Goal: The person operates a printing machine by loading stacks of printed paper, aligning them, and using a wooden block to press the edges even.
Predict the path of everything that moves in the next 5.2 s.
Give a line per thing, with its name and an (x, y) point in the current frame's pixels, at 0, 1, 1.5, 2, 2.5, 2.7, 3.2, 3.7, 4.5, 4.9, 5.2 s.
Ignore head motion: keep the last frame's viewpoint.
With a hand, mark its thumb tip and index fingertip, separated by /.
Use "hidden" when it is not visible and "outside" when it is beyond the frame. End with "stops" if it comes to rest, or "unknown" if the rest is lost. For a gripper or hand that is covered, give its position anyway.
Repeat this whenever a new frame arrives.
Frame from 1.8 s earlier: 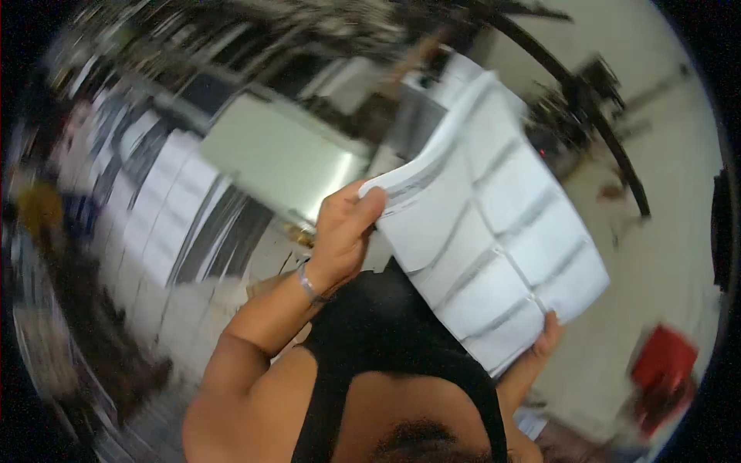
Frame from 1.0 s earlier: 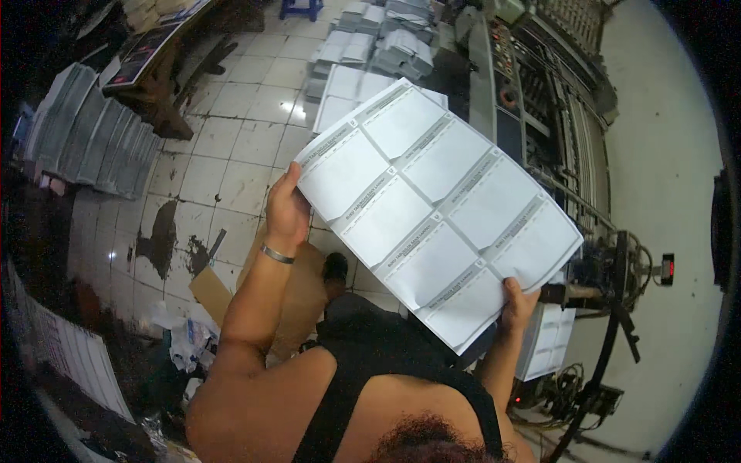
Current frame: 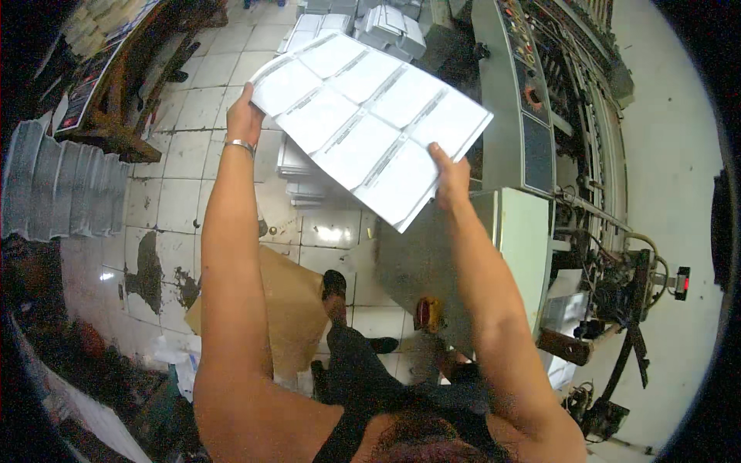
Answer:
stack of printed white sheets: (365, 113) (358, 110) (353, 117) (335, 116) (296, 206) (296, 206) (296, 206) (296, 206) (296, 206) (296, 206) hidden
left hand: (249, 83)/(262, 82) (343, 137)/(338, 111) (329, 131)/(328, 99) (347, 188)/(344, 145) (249, 406)/(238, 391) (254, 407)/(245, 395) (248, 381)/(239, 371) (261, 390)/(262, 377) (398, 446)/(408, 442) (480, 448)/(497, 444) (497, 435)/(521, 432)
right hand: (432, 145)/(436, 142) (414, 146)/(415, 146) (362, 238)/(376, 215) (445, 320)/(458, 305) (360, 425)/(382, 403) (357, 423)/(383, 399) (366, 419)/(396, 395) (367, 390)/(381, 381) (425, 455)/(439, 445) (454, 459)/(458, 456) (478, 446)/(488, 447)

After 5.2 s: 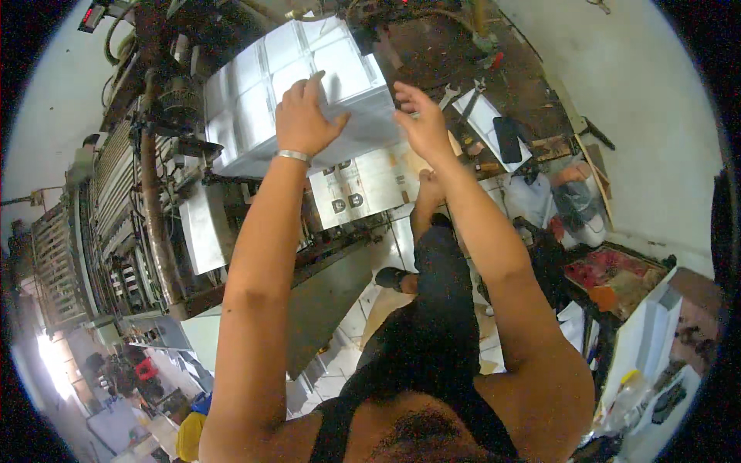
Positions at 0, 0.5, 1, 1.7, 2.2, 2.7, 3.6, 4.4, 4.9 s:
stack of printed white sheets: (284, 83) (284, 83) (266, 93) (254, 97) (247, 99) (247, 95) (247, 95) (242, 98) (247, 92)
left hand: (344, 114)/(318, 73) (337, 116)/(312, 91) (332, 111)/(301, 96) (324, 108)/(292, 97) (318, 109)/(289, 97) (315, 105)/(289, 95) (309, 97)/(289, 93) (306, 93)/(288, 101) (305, 92)/(286, 96)
right hand: (396, 115)/(399, 89) (390, 108)/(382, 81) (378, 84)/(374, 69) (346, 87)/(350, 67) (339, 80)/(347, 68) (350, 86)/(358, 71) (354, 88)/(366, 66) (347, 80)/(343, 53) (347, 81)/(370, 55)

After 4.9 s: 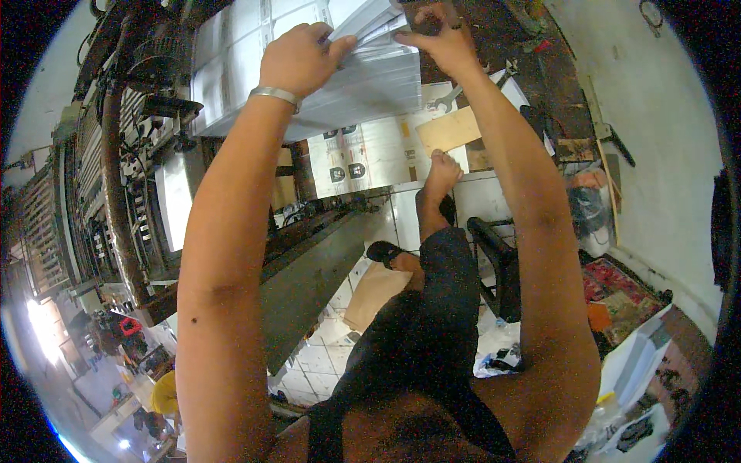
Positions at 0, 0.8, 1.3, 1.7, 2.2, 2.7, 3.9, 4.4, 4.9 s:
stack of printed white sheets: (278, 25) (277, 30) (277, 29) (277, 30) (278, 28) (272, 28) (283, 31) (300, 32) (347, 67)
left hand: (355, 39)/(324, 41) (355, 40)/(325, 40) (363, 52)/(330, 40) (358, 48)/(329, 39) (361, 55)/(329, 39) (369, 60)/(325, 25) (390, 115)/(366, 65) (394, 110)/(382, 82) (398, 95)/(380, 77)
right hand: (404, 36)/(434, 13) (405, 31)/(412, 24) (400, 21)/(415, 24) (417, 17)/(424, 22) (422, 15)/(425, 17) (436, 11)/(420, 20) outside (419, 20)/(407, 5) (467, 134)/(464, 88)

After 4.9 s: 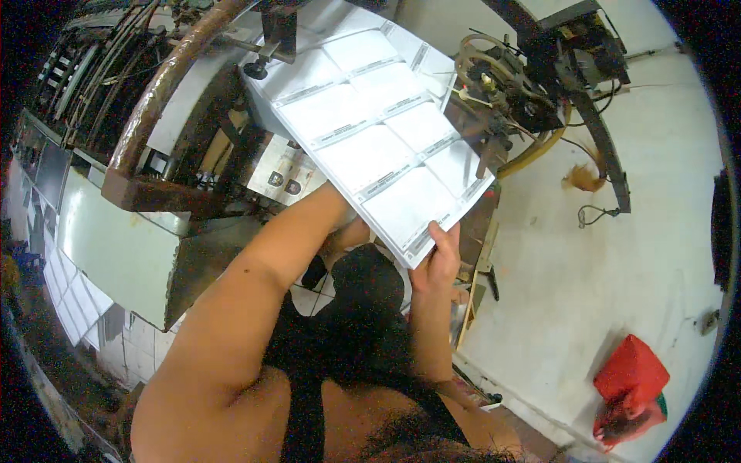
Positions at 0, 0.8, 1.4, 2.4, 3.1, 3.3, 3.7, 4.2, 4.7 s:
stack of printed white sheets: (384, 125) (376, 124) (382, 126) (376, 218) (35, 301) (42, 297) (35, 255) (42, 253) hidden
left hand: (391, 165)/(386, 144) (329, 131)/(324, 124) (331, 141)/(323, 130) (309, 269)/(300, 231) unknown
right hand: (435, 224)/(445, 197) (426, 226)/(440, 199) (478, 169)/(468, 160) (443, 253)/(453, 231) (264, 284)/(280, 247) (175, 277)/(176, 234) (168, 264)/(183, 186) (151, 285)/(160, 209) unknown

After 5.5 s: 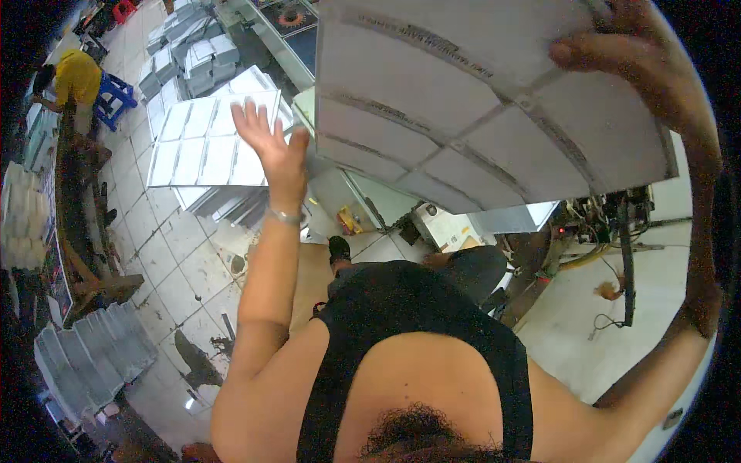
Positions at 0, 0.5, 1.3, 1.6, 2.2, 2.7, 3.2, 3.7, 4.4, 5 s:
stack of printed white sheets: (486, 116) (486, 128) (420, 154) (414, 157) (410, 151) (406, 148) (408, 149) (398, 136) (521, 261) (483, 311)
left hand: (317, 126)/(254, 104) (319, 141)/(324, 117) (294, 117)/(291, 97) (289, 116)/(285, 97) (286, 114)/(283, 94) (231, 127)/(232, 109) (227, 89)/(228, 89) (210, 74)/(220, 72) (532, 128)/(513, 115) (523, 226)/(499, 234)
right hand: (586, 53)/(571, 22) (664, 126)/(665, 101) (503, 208)/(515, 199) (505, 205)/(517, 200) (497, 207)/(514, 195) (492, 205)/(501, 193) (486, 204)/(502, 182) (481, 204)/(496, 177) (519, 334)/(535, 329) (463, 371)/(468, 368)

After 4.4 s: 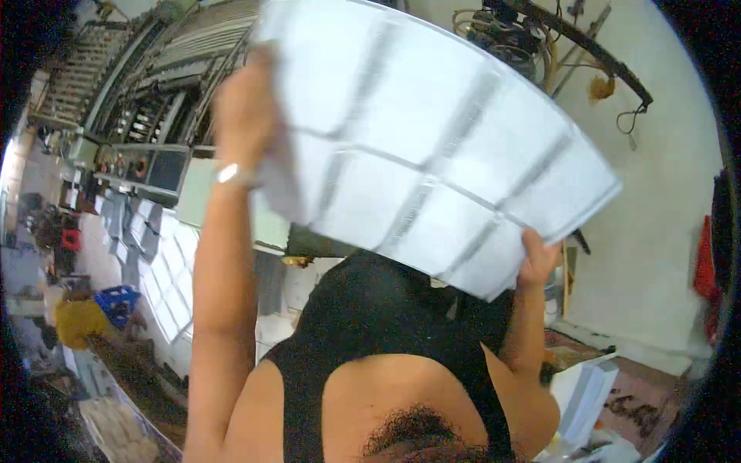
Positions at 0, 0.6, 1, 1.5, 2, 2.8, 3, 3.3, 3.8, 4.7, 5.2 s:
stack of printed white sheets: (423, 168) (482, 233) (482, 236) (481, 238) (481, 239) (502, 167) (497, 147) (496, 146) (482, 146) (492, 140) (490, 140)
left hand: (273, 67)/(269, 73) (435, 124)/(433, 150) (377, 172)/(388, 185) (386, 178)/(394, 178) (394, 177)/(397, 181) (415, 104)/(420, 108) (411, 98)/(418, 102) (411, 111)/(415, 114) (398, 131)/(400, 132) (395, 127)/(400, 126) (401, 129)/(403, 125)
right hand: (523, 233)/(543, 209) (519, 303)/(525, 293) (519, 300)/(522, 290) (533, 299)/(537, 291) (522, 304)/(519, 302) (551, 232)/(547, 228) (548, 205)/(546, 203) (554, 201)/(553, 203) (554, 190)/(550, 187) (551, 182)/(550, 178) (547, 180)/(548, 177)

